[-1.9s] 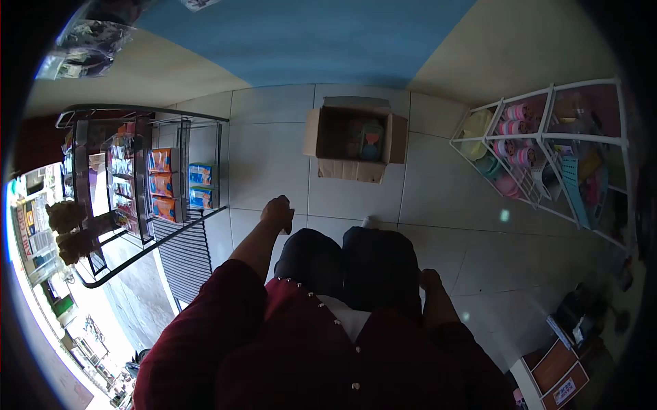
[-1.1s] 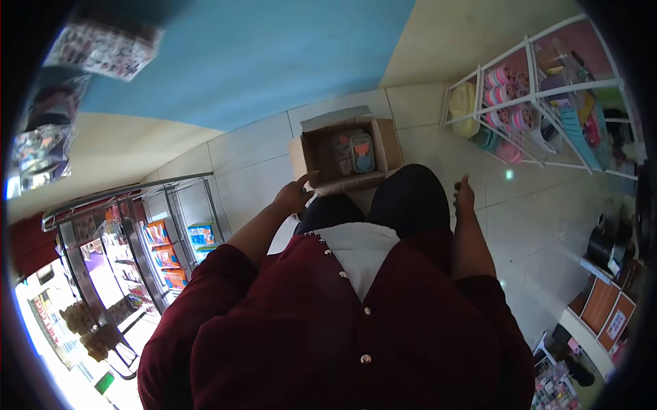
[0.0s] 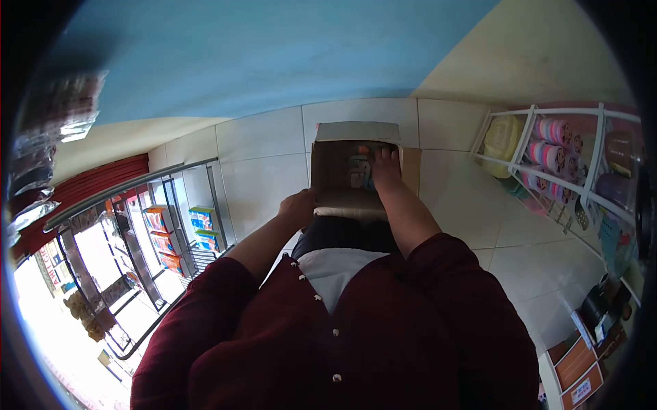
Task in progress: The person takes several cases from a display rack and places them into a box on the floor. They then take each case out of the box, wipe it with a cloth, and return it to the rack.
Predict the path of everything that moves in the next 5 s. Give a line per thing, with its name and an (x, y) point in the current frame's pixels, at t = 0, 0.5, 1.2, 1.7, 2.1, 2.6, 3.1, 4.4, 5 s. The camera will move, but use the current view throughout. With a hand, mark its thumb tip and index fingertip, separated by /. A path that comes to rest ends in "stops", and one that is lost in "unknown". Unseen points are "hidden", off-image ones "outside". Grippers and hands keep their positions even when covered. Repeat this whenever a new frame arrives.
mint green case with orange and blue puffs: (380, 162) (378, 189) (312, 283) (310, 236) (318, 218) (292, 351) hidden hidden hidden
grey wiping cloth: hidden (310, 223) hidden hidden hidden (272, 341) outside hidden hidden
left hand: (314, 211)/(314, 201) (317, 212)/(315, 196) (292, 268)/(291, 254) (305, 250)/(301, 231) (314, 234)/(309, 214) (278, 349)/(273, 308) unknown
right hand: (375, 168)/(369, 154) (379, 196)/(375, 191) (348, 327)/(340, 291) unknown

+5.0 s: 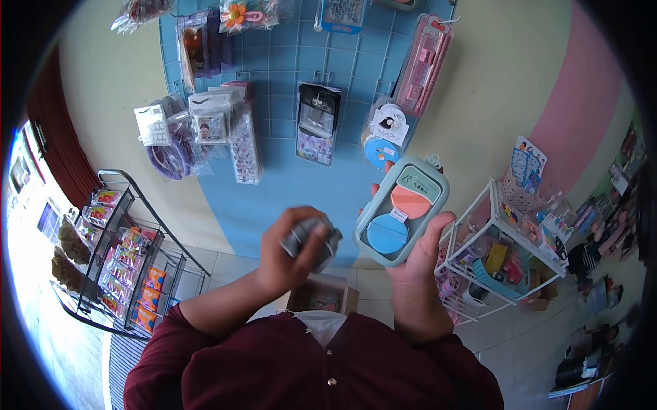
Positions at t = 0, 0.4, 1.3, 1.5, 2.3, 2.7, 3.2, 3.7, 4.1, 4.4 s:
mint green case with orange and blue puffs: (401, 212) (379, 192) (357, 247) (366, 241) (422, 219) (390, 182) (392, 189) (378, 207) (352, 218) (341, 226)
grey wiping cloth: (311, 242) (337, 218) (348, 211) (353, 211) (368, 294) (330, 241) (332, 230) (326, 231) (312, 242) (310, 248)
left hand: (320, 232)/(323, 220) (331, 207)/(332, 193) (341, 251)/(365, 227) (354, 253)/(366, 225) (354, 305)/(377, 286) (357, 230)/(352, 205) (342, 212)/(344, 198) (333, 210)/(336, 194) (330, 228)/(333, 202) (317, 228)/(322, 207)
right hand: (463, 222)/(409, 166) (395, 183)/(404, 159) (401, 228)/(334, 183) (409, 221)/(352, 173) (472, 223)/(442, 160) (444, 176)/(444, 136) (436, 193)/(431, 166) (419, 221)/(413, 186) (379, 232)/(375, 209) (354, 244)/(359, 217)

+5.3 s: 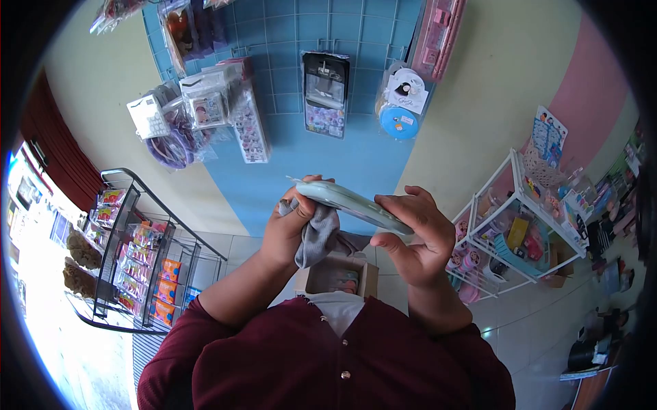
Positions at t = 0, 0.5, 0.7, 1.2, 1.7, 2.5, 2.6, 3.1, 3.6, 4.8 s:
mint green case with orange and blue puffs: (354, 206) (361, 214) (360, 216) (364, 204) (356, 214) (403, 107) (423, 60) hidden hidden outside
grey wiping cloth: (320, 234) (329, 242) (330, 245) (305, 230) (320, 243) (333, 166) (345, 130) outside outside (420, 2)
left hand: (305, 201)/(317, 181) (315, 213)/(329, 190) (320, 220)/(332, 197) (333, 235)/(327, 187) (339, 228)/(346, 209) (350, 109)/(344, 76) (369, 61)/(348, 11) unknown
right hand: (372, 230)/(385, 206) (376, 230)/(390, 210) (365, 237)/(380, 214) (376, 222)/(385, 211) (360, 230)/(368, 216) (446, 139)/(447, 88) (472, 91)/(474, 44) unknown

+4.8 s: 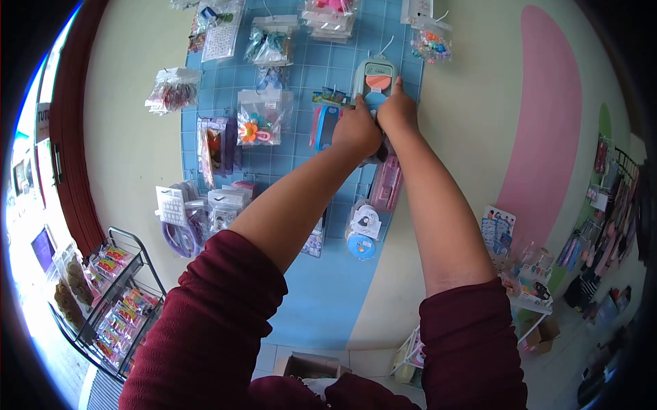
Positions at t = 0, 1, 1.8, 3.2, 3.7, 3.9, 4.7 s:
pink case with beige and orange puffs: hidden hidden (312, 387) (334, 332) (335, 327) (328, 328) (329, 324)
grey wiping cloth: (378, 153) (297, 364) (300, 407) (332, 321) (337, 335) (320, 309) (299, 301)
left hand: (375, 122)/(353, 97) (306, 352)/(304, 354) (303, 398)/(300, 397) (337, 349)/(339, 322) (328, 368)/(346, 348) (325, 350)/(337, 321) (301, 300)/(301, 291)
right hand: (383, 104)/(403, 81) (333, 355)/(334, 354) (319, 387)/(316, 382) (356, 323)/(322, 329) (358, 316)/(324, 318) (354, 318)/(320, 325) (354, 312)/(317, 317)

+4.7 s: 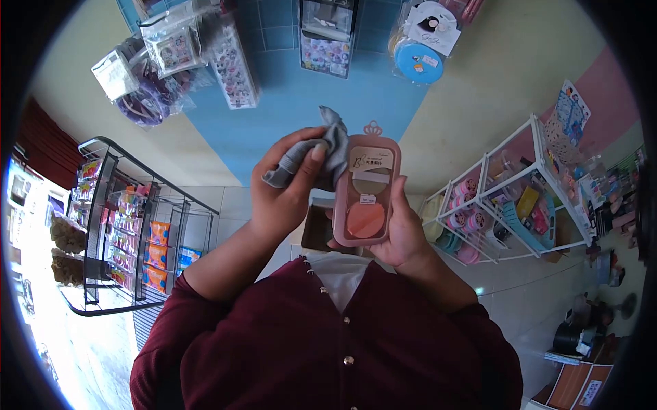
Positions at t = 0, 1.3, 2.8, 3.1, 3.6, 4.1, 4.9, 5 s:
pink case with beige and orange puffs: (366, 191) (376, 200) hidden hidden hidden hidden hidden hidden
grey wiping cloth: (316, 155) (355, 191) hidden hidden hidden (366, 112) (311, 256) (317, 255)
left hand: (320, 152)/(320, 136) (355, 229)/(366, 202) unknown
right hand: (408, 173)/(348, 176) (429, 168)/(371, 143) unknown

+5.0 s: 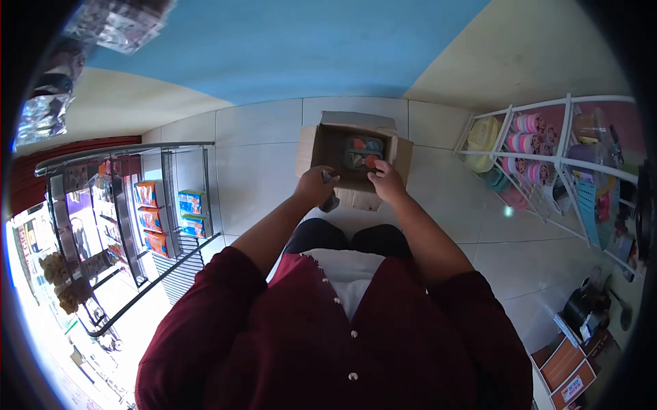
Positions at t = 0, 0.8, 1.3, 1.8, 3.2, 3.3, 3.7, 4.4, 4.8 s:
mint green case with beige and orange puffs: (362, 161) (355, 170) (350, 171) (348, 186) (429, 195) (414, 179) (444, 165) (440, 198) (395, 183)
grey wiping cloth: (330, 195) (347, 177) (344, 185) (347, 201) (106, 258) hidden outside (454, 362) (446, 406)
left hand: (338, 179)/(331, 169) (348, 167)/(342, 163) (340, 175)/(337, 176) (344, 186)/(341, 183) (23, 197)/(56, 112) unknown
right hand: (367, 173)/(374, 162) (362, 174)/(363, 168) (363, 170)/(364, 168) (356, 191)/(358, 186) (598, 246)/(374, 194) (586, 242)/(359, 169) (565, 237)/(406, 169) (572, 253)/(390, 227) (536, 264)/(355, 172)

